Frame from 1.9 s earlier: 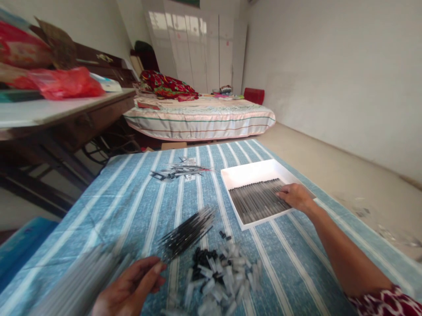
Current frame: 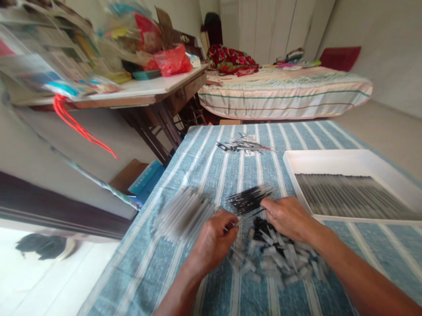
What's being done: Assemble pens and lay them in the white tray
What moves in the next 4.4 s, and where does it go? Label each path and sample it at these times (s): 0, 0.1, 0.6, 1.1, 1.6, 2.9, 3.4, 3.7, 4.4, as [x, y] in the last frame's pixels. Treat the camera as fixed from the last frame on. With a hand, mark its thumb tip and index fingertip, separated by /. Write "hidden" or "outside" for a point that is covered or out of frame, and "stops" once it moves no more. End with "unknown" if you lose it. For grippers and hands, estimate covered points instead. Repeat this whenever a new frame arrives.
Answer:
translucent gray pen barrel: [228, 228] [228, 229] [231, 229] [237, 225] [238, 218] [247, 231] stops
black ink refill: [251, 215] [251, 216] [251, 217] [250, 202] hidden hidden hidden hidden hidden
left hand: [235, 228]/[240, 228] [237, 229]/[242, 229] [239, 230]/[244, 231] [244, 225]/[246, 224] [242, 223]/[243, 219] [253, 238]/[253, 237] stops
right hand: [270, 210]/[267, 211] [270, 211]/[266, 211] [269, 212]/[264, 214] [270, 210]/[260, 207] [283, 210]/[287, 214] [262, 221]/[260, 217] [259, 225]/[258, 221] [258, 226]/[257, 222] [256, 226]/[255, 224]

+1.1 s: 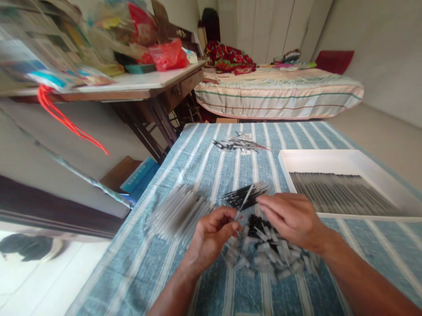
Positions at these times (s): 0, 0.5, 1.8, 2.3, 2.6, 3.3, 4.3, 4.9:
translucent gray pen barrel: [232, 223] [233, 216] [241, 228] stops
left hand: [239, 223]/[241, 222] [237, 221]/[237, 217] [248, 235]/[247, 234] [248, 235]/[248, 233] [248, 235]/[248, 234] [248, 234]/[248, 235] [247, 235]/[248, 238] [247, 237]/[248, 240]
right hand: [265, 207]/[255, 205] [277, 208]/[281, 212] [256, 218]/[255, 215] [254, 222]/[252, 218] [252, 223]/[252, 220] [250, 223]/[249, 222] [247, 224]/[254, 229] [246, 226]/[255, 233]

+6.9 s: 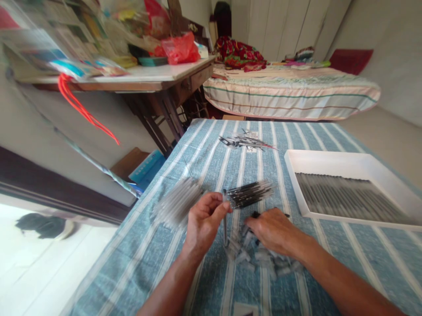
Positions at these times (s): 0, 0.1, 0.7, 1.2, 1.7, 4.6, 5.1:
translucent gray pen barrel: [224, 221] [225, 216] [223, 208] [222, 207] [227, 210] [363, 201] hidden
small black pen plug: [224, 192] [218, 191] [202, 188] [196, 187] [202, 191] hidden hidden
left hand: [230, 203]/[226, 203] [226, 201]/[222, 200] [214, 194]/[213, 193] [211, 192]/[209, 193] [217, 195]/[216, 197] unknown
right hand: [256, 226]/[255, 232] [255, 227]/[254, 230] [250, 226]/[250, 230] [247, 230]/[248, 233] [246, 229]/[248, 230] [362, 193]/[366, 202] [312, 190]/[313, 197]

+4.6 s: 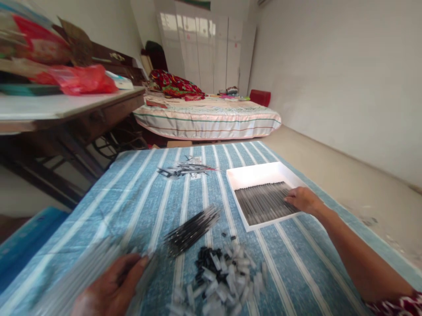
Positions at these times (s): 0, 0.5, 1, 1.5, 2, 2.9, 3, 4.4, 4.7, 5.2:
translucent gray pen barrel: hidden hidden hidden [152, 270] [162, 286] [166, 274] [161, 271] [181, 283] [184, 284] [185, 281]
black ink refill: hidden hidden hidden [196, 248] [195, 249] [176, 254] hidden hidden hidden hidden
right hand: [287, 197]/[292, 204] [250, 211]/[254, 217] [212, 242]/[212, 247] [214, 245]/[214, 247] [214, 243]/[213, 242] [206, 244]/[201, 248] [218, 224]/[216, 228] [191, 272]/[187, 277] [193, 272]/[187, 284] [192, 274]/[193, 281]

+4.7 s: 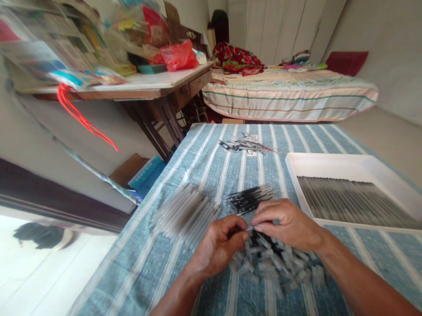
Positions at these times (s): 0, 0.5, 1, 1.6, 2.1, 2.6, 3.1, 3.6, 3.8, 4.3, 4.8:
translucent gray pen barrel: [247, 230] [246, 229] [247, 228] [247, 229] [247, 230] [245, 227] [246, 225] [230, 214] [224, 220] [223, 219] [217, 208]
small black pen plug: [254, 224] [254, 223] [254, 222] hidden hidden hidden hidden [233, 205] [224, 195] [214, 194] [198, 192]
left hand: [251, 234]/[250, 237] [248, 233]/[248, 238] [247, 233]/[247, 237] [247, 233]/[248, 236] [246, 233]/[249, 236] [246, 232]/[246, 236] [248, 230]/[250, 235] [237, 217]/[234, 219] [230, 210]/[227, 213] [226, 208]/[223, 209] [216, 203]/[212, 205]
right hand: [256, 225]/[250, 231] [253, 226]/[253, 231] [254, 229]/[251, 224] [250, 227]/[256, 231] [249, 226]/[261, 236] [249, 226]/[263, 235] [251, 223]/[262, 231] [265, 212]/[270, 217] [272, 227]/[275, 228] [272, 236]/[276, 235] [249, 241]/[253, 235]

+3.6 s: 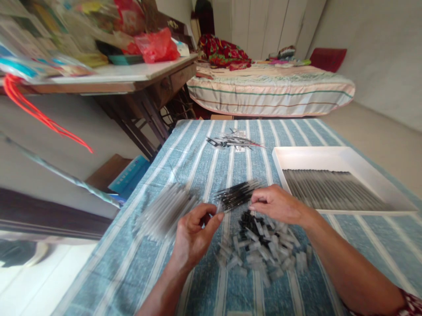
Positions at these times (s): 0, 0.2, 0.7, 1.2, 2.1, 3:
translucent gray pen barrel: [216, 213] [210, 220] [208, 218] [201, 208] [214, 215] [215, 208]
small black pen plug: [219, 204] [209, 194] [199, 194] [181, 193] [191, 195] [195, 195]
frosted pen cap: hidden hidden hidden [240, 227] [231, 228] [231, 219]
left hand: [223, 215]/[220, 218] [216, 209]/[213, 212] [211, 207]/[208, 208] [200, 203]/[197, 205] [208, 205]/[207, 207] [216, 206]/[216, 206]
right hand: [251, 208]/[256, 212] [259, 222]/[262, 223] [259, 231]/[262, 229] [236, 238]/[239, 232] [232, 239]/[229, 225] [228, 226]/[226, 217]

